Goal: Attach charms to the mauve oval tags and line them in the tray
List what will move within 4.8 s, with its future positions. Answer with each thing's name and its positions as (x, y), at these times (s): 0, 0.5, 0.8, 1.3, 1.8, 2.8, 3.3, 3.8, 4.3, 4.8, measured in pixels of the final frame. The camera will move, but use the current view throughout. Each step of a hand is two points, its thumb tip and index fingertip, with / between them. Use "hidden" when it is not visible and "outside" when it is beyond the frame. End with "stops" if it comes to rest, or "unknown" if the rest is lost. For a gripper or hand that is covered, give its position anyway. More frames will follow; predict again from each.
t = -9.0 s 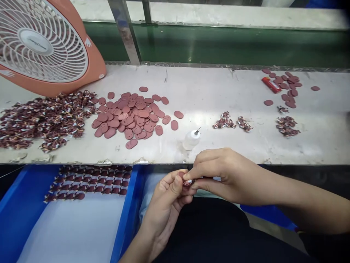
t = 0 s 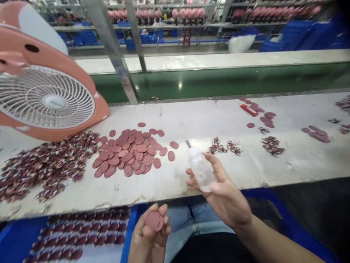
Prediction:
mauve oval tag: (154, 221) (163, 222) (168, 222) (178, 222) (177, 231) (177, 229) (177, 237) (174, 231) (171, 229) (167, 232)
brown and white figure charm: hidden (242, 149) (241, 150) (216, 194) (181, 227) (178, 234) (182, 252) (176, 244) (175, 239) (168, 241)
needle-tip glue bottle: (201, 170) (185, 172) stops
right hand: (210, 176)/(199, 161) (210, 164)/(209, 154) (237, 150)/(240, 151) (220, 193)/(208, 189) (191, 227)/(182, 225) (189, 232)/(181, 234) (198, 245)/(188, 251) (190, 235)/(180, 237) (190, 233)/(181, 234) (183, 238)/(170, 233)

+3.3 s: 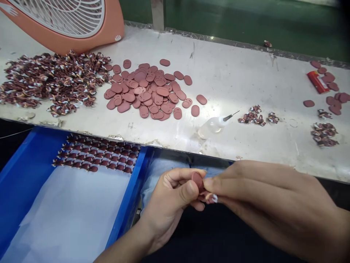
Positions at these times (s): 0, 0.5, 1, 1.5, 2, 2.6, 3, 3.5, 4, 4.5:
mauve oval tag: (197, 182) (194, 177) (192, 172) (187, 172) (178, 172) (167, 152) (138, 159) (86, 181) (95, 175) (92, 172)
brown and white figure charm: (209, 197) (202, 188) (200, 183) (193, 180) (181, 179) (160, 165) (127, 172) (80, 187) (90, 180) (87, 171)
left hand: (198, 183)/(205, 179) (196, 173)/(202, 172) (194, 169)/(201, 169) (187, 168)/(192, 173) (172, 166)/(180, 176) (156, 172)/(154, 168) (136, 169)/(138, 172) (92, 178)/(90, 179) (98, 172)/(94, 173) (116, 123)/(116, 119)
right hand: (222, 195)/(210, 197) (214, 184)/(201, 183) (210, 183)/(200, 181) (203, 185)/(190, 176) (189, 181)/(178, 175) (173, 167)/(167, 162) (147, 179)/(137, 175) (175, 184)/(168, 186) (177, 180)/(168, 183) (214, 143)/(233, 123)

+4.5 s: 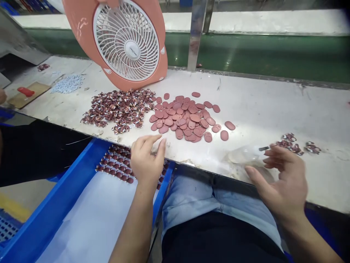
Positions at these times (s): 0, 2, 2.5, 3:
needle-tip glue bottle: (243, 155) (267, 169) (283, 166) (278, 170)
mauve oval tag: hidden (194, 143) (195, 137) (242, 181)
left hand: (162, 142)/(160, 138) (191, 145)/(187, 143) (194, 143)/(189, 141) (267, 197)/(232, 183)
right hand: (248, 167)/(269, 150) (248, 172)/(254, 172) (263, 166)/(264, 160) (252, 187)/(252, 174)

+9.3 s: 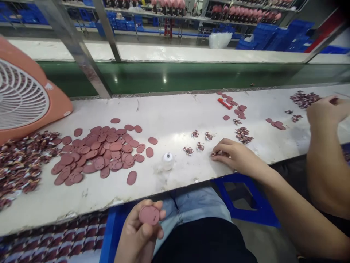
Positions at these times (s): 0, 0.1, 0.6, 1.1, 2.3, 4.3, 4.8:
mauve oval tag: hidden (154, 216) (159, 231) (158, 229) (152, 223) (146, 257) (146, 229)
brown and white figure charm: (215, 154) (218, 156) (166, 221) (163, 226) (158, 224) outside (152, 230)
right hand: (214, 156)/(213, 156) (214, 160)/(214, 159) (168, 226)/(164, 225) (168, 229)/(162, 230) (164, 224)/(160, 231) outside (159, 241)/(144, 230)

